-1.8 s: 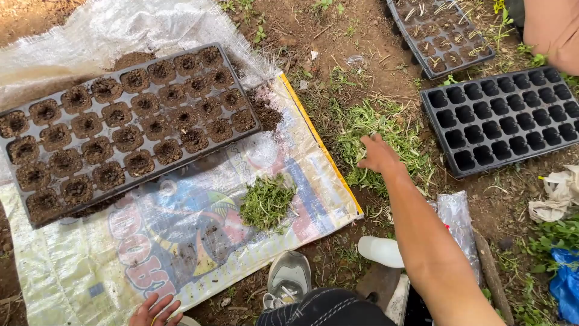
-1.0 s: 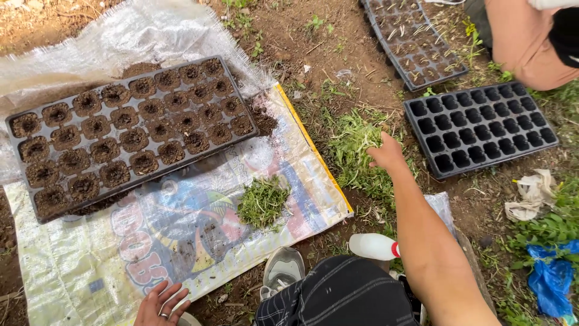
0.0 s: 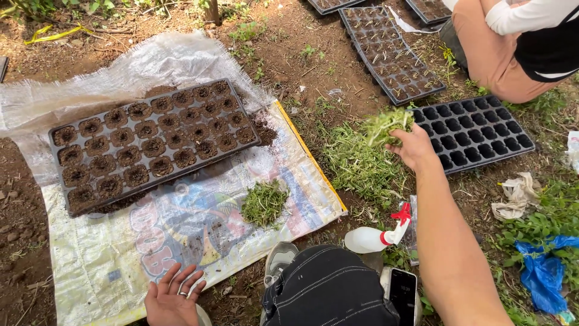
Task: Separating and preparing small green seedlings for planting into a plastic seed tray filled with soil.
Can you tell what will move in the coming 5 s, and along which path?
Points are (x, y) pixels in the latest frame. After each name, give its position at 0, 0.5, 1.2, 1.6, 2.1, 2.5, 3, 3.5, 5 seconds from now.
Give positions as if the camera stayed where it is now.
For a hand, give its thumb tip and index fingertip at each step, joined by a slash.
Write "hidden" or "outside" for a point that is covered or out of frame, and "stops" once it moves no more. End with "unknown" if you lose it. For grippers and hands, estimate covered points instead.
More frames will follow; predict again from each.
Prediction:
handful of green seedlings: (387, 127) (397, 119) (251, 204) (223, 247) (220, 249) (222, 250) (227, 251) (217, 257) (216, 262)
left hand: (151, 285)/(178, 265) (163, 272)/(190, 254) (213, 214)/(239, 201) (190, 256)/(217, 233) (193, 253)/(215, 235) (189, 246)/(216, 233) (196, 249)/(226, 235) (187, 258)/(211, 242) (192, 263)/(212, 249)
right hand: (393, 132)/(393, 123) (403, 124)/(404, 114) (260, 212)/(241, 192) (242, 261)/(225, 229) (241, 257)/(217, 234) (240, 244)/(235, 239) (240, 247)/(239, 243) (263, 212)/(261, 204) (280, 214)/(278, 204)

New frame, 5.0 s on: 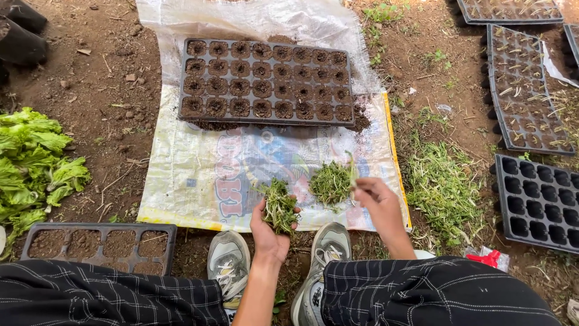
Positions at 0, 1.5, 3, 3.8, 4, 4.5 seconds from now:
handful of green seedlings: (279, 206) (298, 199) (290, 203) (300, 202) (300, 202) (295, 204)
left hand: (261, 198)/(280, 193) (284, 195)/(289, 184) (273, 199)/(287, 193) (289, 202)/(283, 196) (289, 200)/(280, 193) (282, 199)/(286, 189)
right hand: (354, 190)/(354, 180) (319, 210)/(310, 207) (354, 186)/(354, 185) (311, 208)/(313, 204) (313, 209)/(310, 206) (359, 188)/(355, 179)

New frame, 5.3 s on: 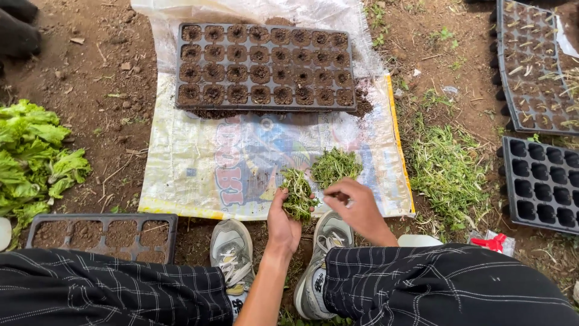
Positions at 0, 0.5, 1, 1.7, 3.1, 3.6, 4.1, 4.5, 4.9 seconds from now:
left hand: (285, 192)/(285, 185) (285, 189)/(281, 188) (287, 192)/(286, 192) (276, 186)/(277, 184) (302, 186)/(288, 184) (295, 193)/(280, 185) (302, 200)/(286, 192) (298, 194)/(286, 189) (303, 191)/(286, 188)
right hand: (327, 196)/(322, 192) (300, 197)/(298, 197) (357, 199)/(352, 199) (369, 207)/(367, 208) (341, 183)/(337, 184) (335, 194)/(332, 187) (305, 205)/(305, 196) (311, 203)/(306, 192) (312, 198)/(306, 195)

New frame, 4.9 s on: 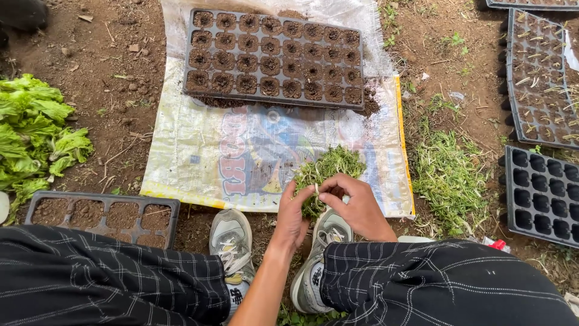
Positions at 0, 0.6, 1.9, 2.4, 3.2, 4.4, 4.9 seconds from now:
handful of green seedlings: (308, 190) (310, 190) (297, 185) (313, 187) (308, 190) (274, 182) (282, 182)
left hand: (316, 186)/(295, 182) (317, 185)/(294, 182) (301, 188)/(282, 183) (323, 192)/(294, 181) (314, 191)/(291, 182) (280, 180)/(257, 179) (281, 185)/(262, 182)
right hand: (325, 194)/(319, 190) (325, 198)/(322, 193) (375, 185)/(375, 179) (325, 183)/(328, 163) (353, 181)/(353, 174) (298, 218)/(304, 217) (326, 197)/(329, 198)

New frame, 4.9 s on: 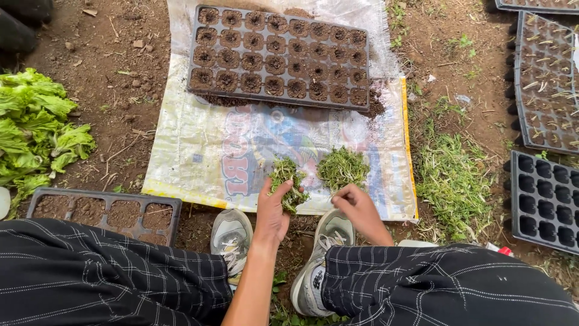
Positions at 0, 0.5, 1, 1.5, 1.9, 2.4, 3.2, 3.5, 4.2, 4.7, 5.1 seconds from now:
handful of green seedlings: (287, 183) (293, 183) (300, 184) (299, 185) (296, 184) (294, 184) (293, 181) (292, 181) (297, 182) (308, 186) (309, 185)
single green seedling: hidden hidden (311, 187) (325, 194) (332, 193) hidden hidden hidden hidden hidden hidden
left hand: (287, 186)/(266, 182) (294, 184)/(268, 180) (304, 177)/(284, 178) (302, 185)/(284, 179) (298, 184)/(281, 177) (295, 184)/(278, 176) (292, 185)/(274, 181) (292, 183)/(273, 179) (295, 180)/(284, 174) (306, 179)/(292, 177) (306, 180)/(291, 177)
right hand: (332, 199)/(334, 199) (341, 179)/(339, 175) (315, 195)/(315, 193) (336, 197)/(330, 193) (346, 199)/(337, 193) (353, 190)/(351, 180) (318, 207)/(311, 195) (323, 201)/(319, 194) (344, 190)/(341, 184) (313, 194)/(321, 184) (319, 196)/(321, 191)

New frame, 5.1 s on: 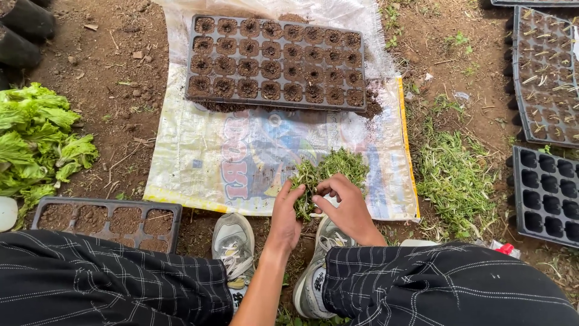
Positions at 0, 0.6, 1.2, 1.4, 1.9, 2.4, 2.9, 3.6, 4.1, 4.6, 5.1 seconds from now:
handful of green seedlings: (306, 188) (308, 188) (304, 187) (304, 186) (306, 188) (306, 187) (299, 188) (309, 192) (313, 197) (312, 195) (307, 193)
left hand: (303, 184)/(288, 180) (303, 183)/(288, 180) (296, 188)/(286, 182) (295, 189)/(286, 184) (303, 183)/(290, 180) (302, 181)/(290, 178) (292, 188)/(285, 185) (310, 189)/(303, 176) (314, 195)/(314, 182) (307, 193)/(310, 176) (301, 194)/(301, 179)
right hand: (316, 199)/(318, 193) (316, 205)/(316, 204) (358, 176)/(353, 174) (351, 177)/(358, 169) (310, 191)/(315, 185) (322, 193)/(318, 187) (346, 181)/(343, 173) (319, 188)/(318, 179) (323, 191)/(318, 184) (345, 187)/(342, 181) (363, 176)/(362, 170)

